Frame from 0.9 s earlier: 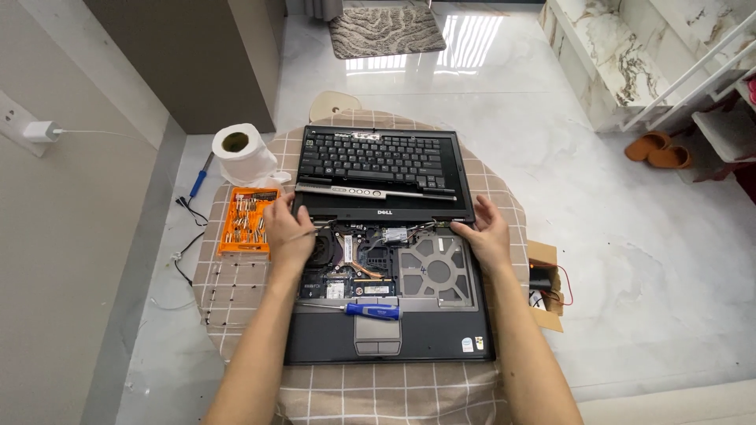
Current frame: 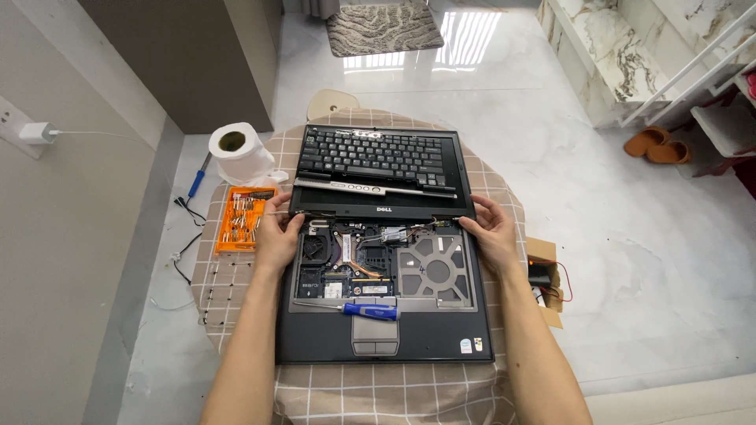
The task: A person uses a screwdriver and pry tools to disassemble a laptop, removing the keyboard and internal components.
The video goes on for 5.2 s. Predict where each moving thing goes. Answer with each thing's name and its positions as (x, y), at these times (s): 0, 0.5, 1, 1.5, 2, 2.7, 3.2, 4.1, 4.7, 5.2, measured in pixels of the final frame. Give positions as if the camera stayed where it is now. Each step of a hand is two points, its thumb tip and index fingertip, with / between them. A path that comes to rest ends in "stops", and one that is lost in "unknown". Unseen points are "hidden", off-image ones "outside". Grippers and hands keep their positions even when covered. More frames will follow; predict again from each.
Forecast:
silver and black hinge cover strip: (374, 189) (374, 189) (374, 189) (374, 189) (374, 189) (374, 189) (374, 189) (387, 194) (399, 152) (375, 147)
left hand: (301, 218)/(290, 196) (300, 219)/(308, 199) (300, 219)/(307, 199) (300, 196)/(287, 194) (309, 210)/(302, 205) (295, 218)/(289, 208) (307, 188)/(299, 161) (346, 197)/(322, 152) (362, 157)/(369, 152) (364, 190)/(360, 134)
right hand: (456, 221)/(470, 194) (457, 228)/(460, 222) (450, 229)/(456, 222) (453, 224)/(456, 222) (468, 224)/(465, 214) (464, 222)/(461, 206) (463, 220)/(461, 205) (464, 219)/(464, 204) (466, 220)/(465, 204) (465, 219)/(462, 198)

